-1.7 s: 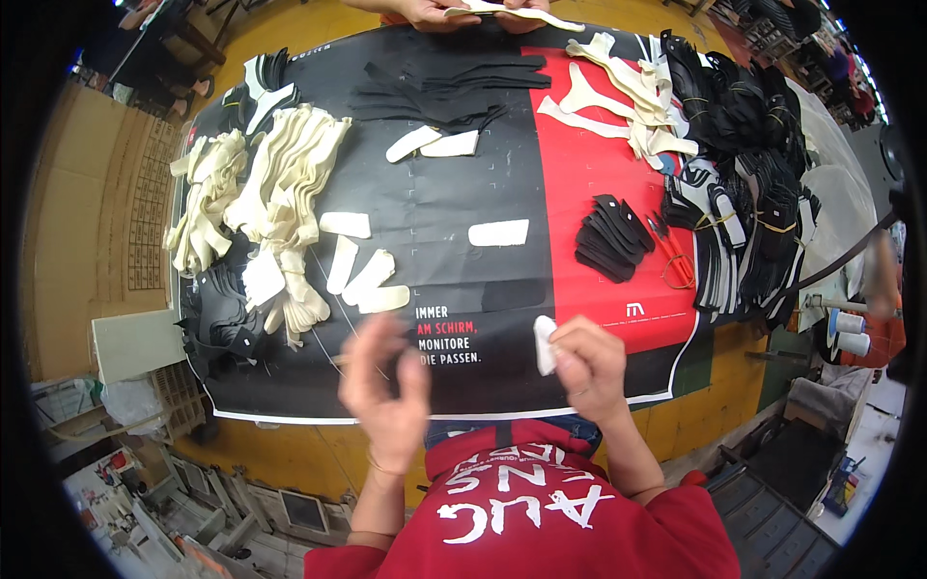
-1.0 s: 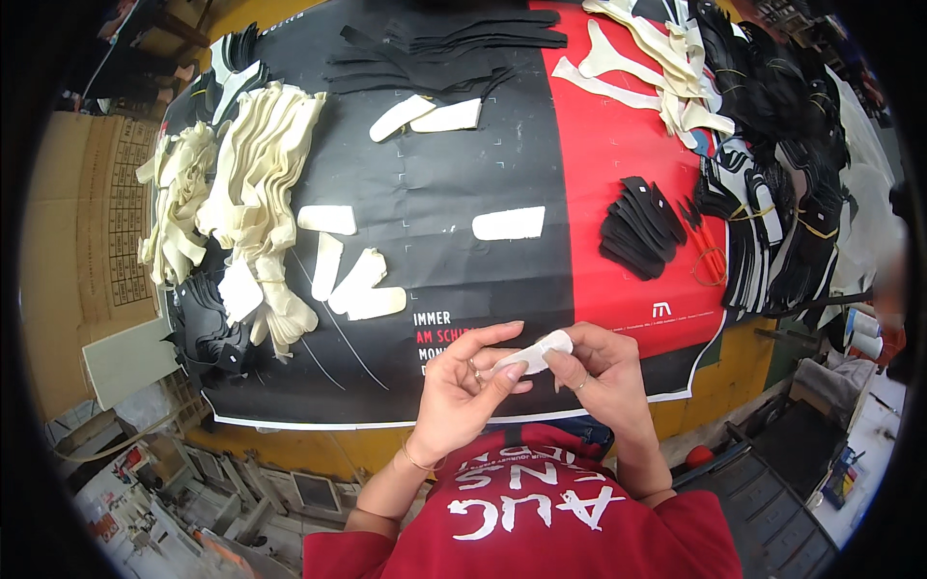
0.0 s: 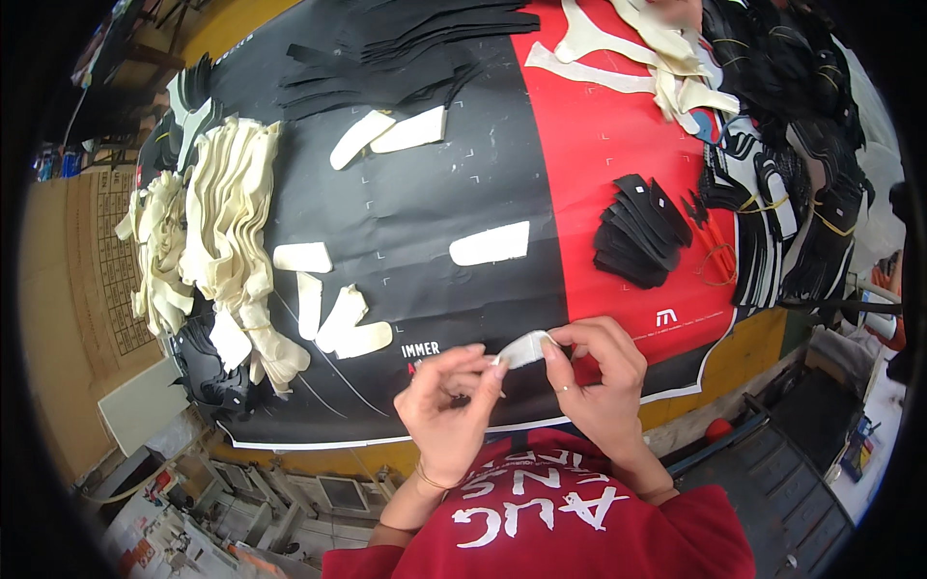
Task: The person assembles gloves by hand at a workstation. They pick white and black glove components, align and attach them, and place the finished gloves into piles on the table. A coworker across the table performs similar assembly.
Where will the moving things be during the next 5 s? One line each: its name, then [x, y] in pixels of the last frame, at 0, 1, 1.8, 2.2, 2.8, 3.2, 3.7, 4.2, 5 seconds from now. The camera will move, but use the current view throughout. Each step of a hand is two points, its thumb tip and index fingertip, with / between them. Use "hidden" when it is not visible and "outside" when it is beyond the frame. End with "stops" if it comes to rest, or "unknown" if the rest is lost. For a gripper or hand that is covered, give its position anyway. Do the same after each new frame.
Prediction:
white fabric strip: [523, 349] [535, 353] [530, 318] [537, 320] [530, 374] [531, 393] [514, 440] [532, 409] [544, 337]
left hand: [494, 365]/[473, 345] [496, 364]/[485, 351] [487, 350]/[478, 325] [487, 350]/[485, 329] [509, 390]/[512, 369] [510, 399]/[515, 381] [485, 439]/[490, 457] [493, 411]/[498, 413] [480, 356]/[471, 339]
right hand: [546, 351]/[557, 331] [519, 361]/[515, 342] [512, 311]/[518, 308] [523, 319]/[527, 315] [537, 386]/[520, 376] [544, 427]/[512, 327] [552, 431]/[543, 432] [532, 418]/[545, 389] [536, 338]/[532, 329]

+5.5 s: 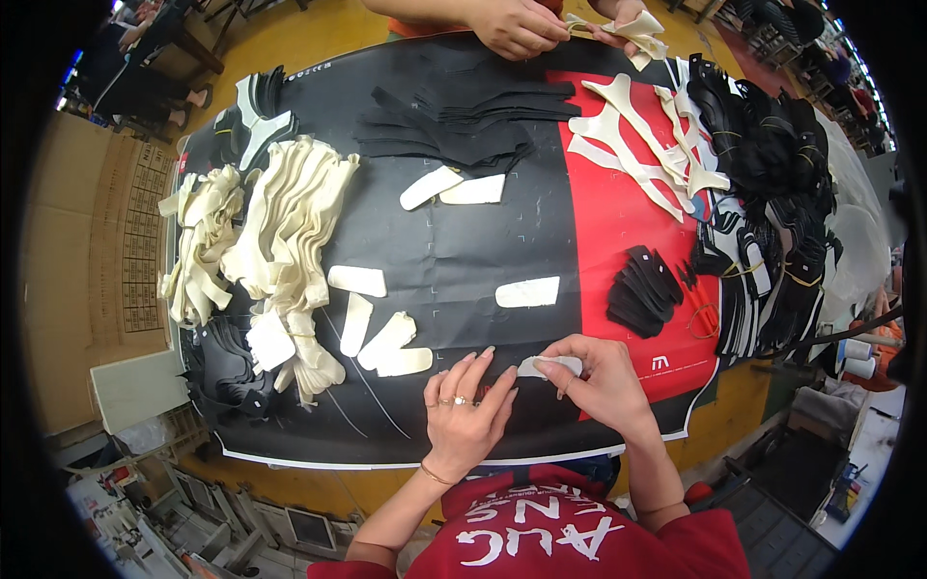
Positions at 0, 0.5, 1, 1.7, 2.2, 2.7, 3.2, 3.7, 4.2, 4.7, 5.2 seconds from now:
white fabric strip: [549, 366] [551, 361] [549, 361] [547, 358] [545, 357] [543, 357] [540, 356] [538, 352] [529, 345] stops
black fabric tab: hidden hidden hidden hidden hidden [542, 360] [539, 358] [537, 354] [529, 348] stops
left hand: [505, 393]/[509, 370] [505, 395]/[512, 374] [507, 396]/[511, 372] [503, 392]/[514, 368] [496, 394]/[523, 358] [495, 395]/[519, 357] [493, 396]/[517, 357] [495, 394]/[515, 355] [511, 389]/[526, 347] [533, 392]/[512, 332] [511, 298]/[498, 256]
right hand: [542, 363]/[544, 361] [541, 356]/[545, 355] [540, 354]/[542, 356] [538, 353]/[542, 354] [538, 354]/[540, 353] [558, 355]/[570, 359] [560, 348]/[577, 356] [562, 352]/[593, 353] [523, 391]/[547, 334] [527, 381]/[554, 328] [533, 358]/[551, 328]

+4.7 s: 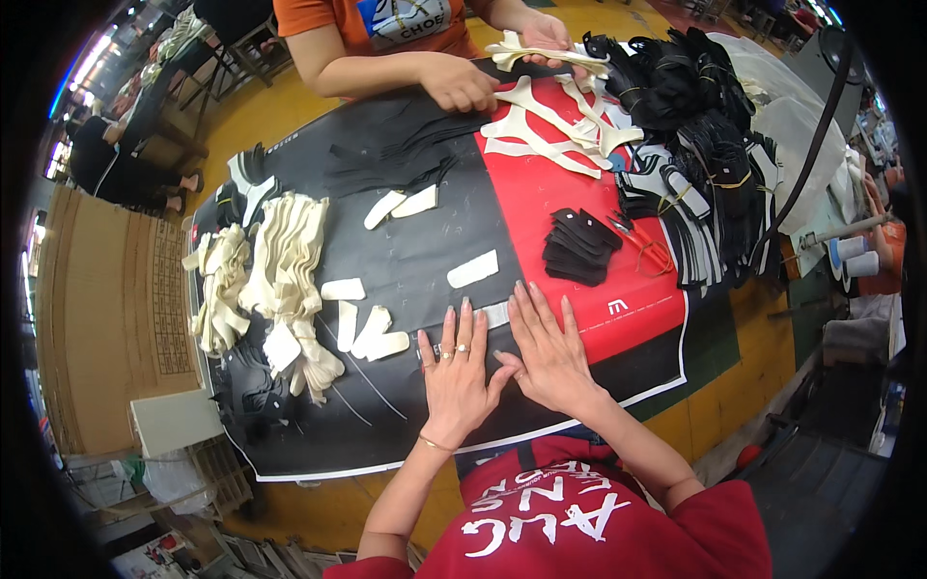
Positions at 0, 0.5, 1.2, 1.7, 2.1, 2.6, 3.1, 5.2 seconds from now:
white fabric strip: [494, 314] [496, 318] [505, 233] stops
black fabric tab: [494, 317] [496, 321] [504, 233] stops
white fabric strip: [472, 269] [474, 270] [466, 321] [490, 345] [419, 286] stops
white fabric strip: [387, 346] [387, 346] [387, 346] [387, 346] [387, 346] [410, 350] [454, 346] [476, 364]
left hand: [511, 363]/[479, 313] [470, 284]/[450, 251] [457, 341]/[449, 343] [485, 367]/[480, 362] [376, 361]/[347, 351] [413, 377]/[404, 362] [460, 377]/[453, 361] [463, 369]/[476, 364]
right hand: [501, 353]/[513, 301] [502, 331]/[510, 301] [494, 317]/[485, 314] [512, 344]/[509, 340] [437, 287]/[445, 249] [440, 353]/[425, 339] [490, 374]/[487, 353] [492, 361]/[498, 357]

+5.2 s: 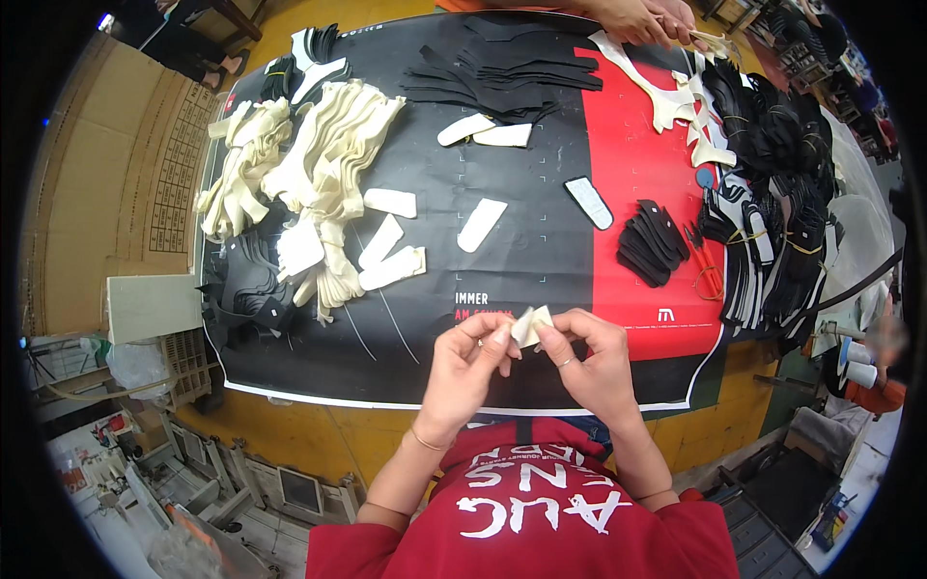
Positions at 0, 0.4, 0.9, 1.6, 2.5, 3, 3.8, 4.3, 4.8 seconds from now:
white fabric strip: [523, 329] [468, 304] [558, 395] [674, 334] [682, 320] [688, 313] stops
white fabric strip: [540, 323] [544, 260] [523, 232] stops
black fabric tab: hidden hidden hidden hidden [683, 195] [614, 302] stops
black fabric tab: hidden hidden hidden hidden hidden [662, 239] [647, 199] [653, 187] [644, 189]
left hand: [504, 329]/[517, 327] [443, 312]/[464, 306] [533, 387]/[543, 381] [656, 247]/[657, 231] [679, 182]/[677, 186] [645, 254]/[644, 235] [654, 174]/[642, 167] [642, 267]/[657, 236] [641, 172]/[642, 148]
right hand: [539, 330]/[542, 327] [560, 251]/[555, 258] [564, 372]/[516, 382] [669, 323]/[659, 315] [676, 317]/[680, 295] [682, 309]/[687, 290] [686, 307]/[690, 288] [688, 308]/[692, 289] [682, 310]/[682, 292]

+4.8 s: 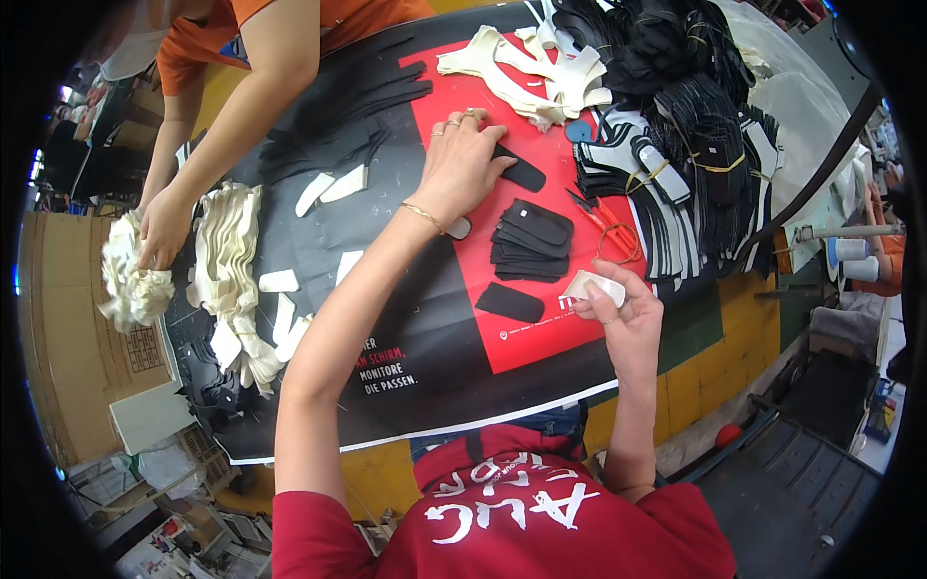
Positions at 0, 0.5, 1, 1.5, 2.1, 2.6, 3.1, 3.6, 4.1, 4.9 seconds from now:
white fabric strip: [594, 289] [554, 310] [480, 321] [490, 313] [489, 314] [486, 313] [478, 318] [476, 319] [465, 312] [479, 326]
black fabric tab: [510, 303] [510, 299] [450, 333] [465, 333] [467, 332] [467, 324] [478, 311] [477, 313] [464, 311] [478, 329]
left hand: [506, 154]/[500, 129] [499, 357]/[508, 311] [446, 370]/[429, 335] [450, 370]/[453, 334] [449, 370]/[450, 334] [449, 369]/[454, 322] [438, 367]/[452, 317] [440, 369]/[450, 317] [455, 366]/[452, 318] [405, 322]/[384, 281]
right hand: [593, 287]/[592, 265] [549, 307]/[553, 296] [466, 321]/[466, 310] [474, 312]/[473, 306] [473, 310]/[472, 306] [470, 311]/[472, 307] [488, 314]/[507, 277] [492, 309]/[519, 279] [468, 366]/[465, 316] [466, 321]/[480, 301]

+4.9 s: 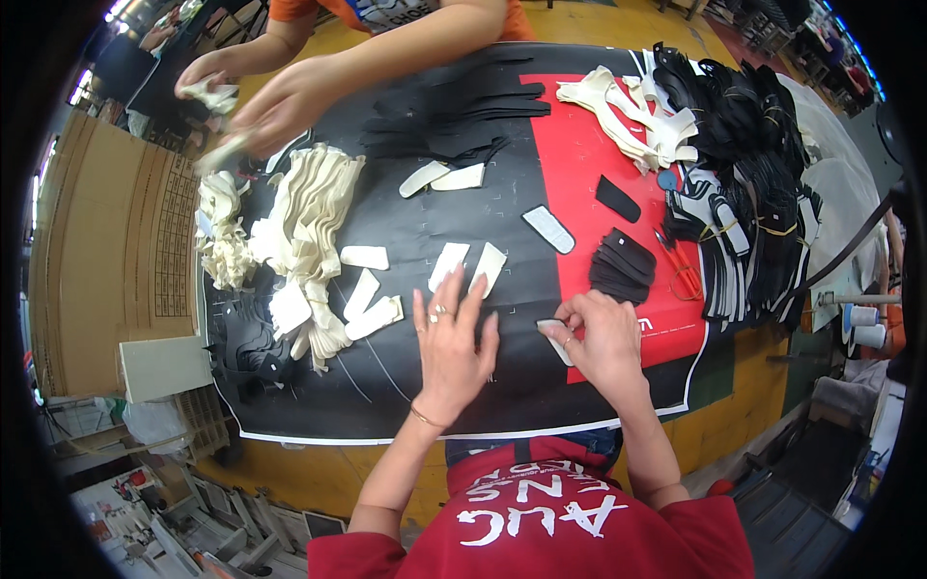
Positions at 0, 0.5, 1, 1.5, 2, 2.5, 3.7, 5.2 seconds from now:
white fabric strip: [555, 337] [552, 243] stops
white fabric strip: [488, 268] [487, 270] [500, 324] [498, 331] [506, 340] [511, 350] [646, 317] [577, 344]
black fabric tab: [555, 340] [551, 244] stops
black fabric tab: [617, 198] [617, 198] [617, 198] [617, 198] [617, 198] [617, 198] [622, 203] [540, 318]
left hand: [488, 322]/[481, 278] [479, 302]/[475, 289] [510, 353]/[511, 340] [510, 353]/[480, 330] [477, 352]/[483, 332] [489, 360]/[497, 351] [614, 204]/[619, 176] [560, 348]/[558, 335]
right hand: [547, 330]/[564, 314] [525, 248]/[535, 226] [529, 346]/[516, 340] [521, 349]/[514, 341] [537, 336]/[532, 336] [536, 338]/[531, 324] [650, 315]/[646, 293] [572, 342]/[568, 318]

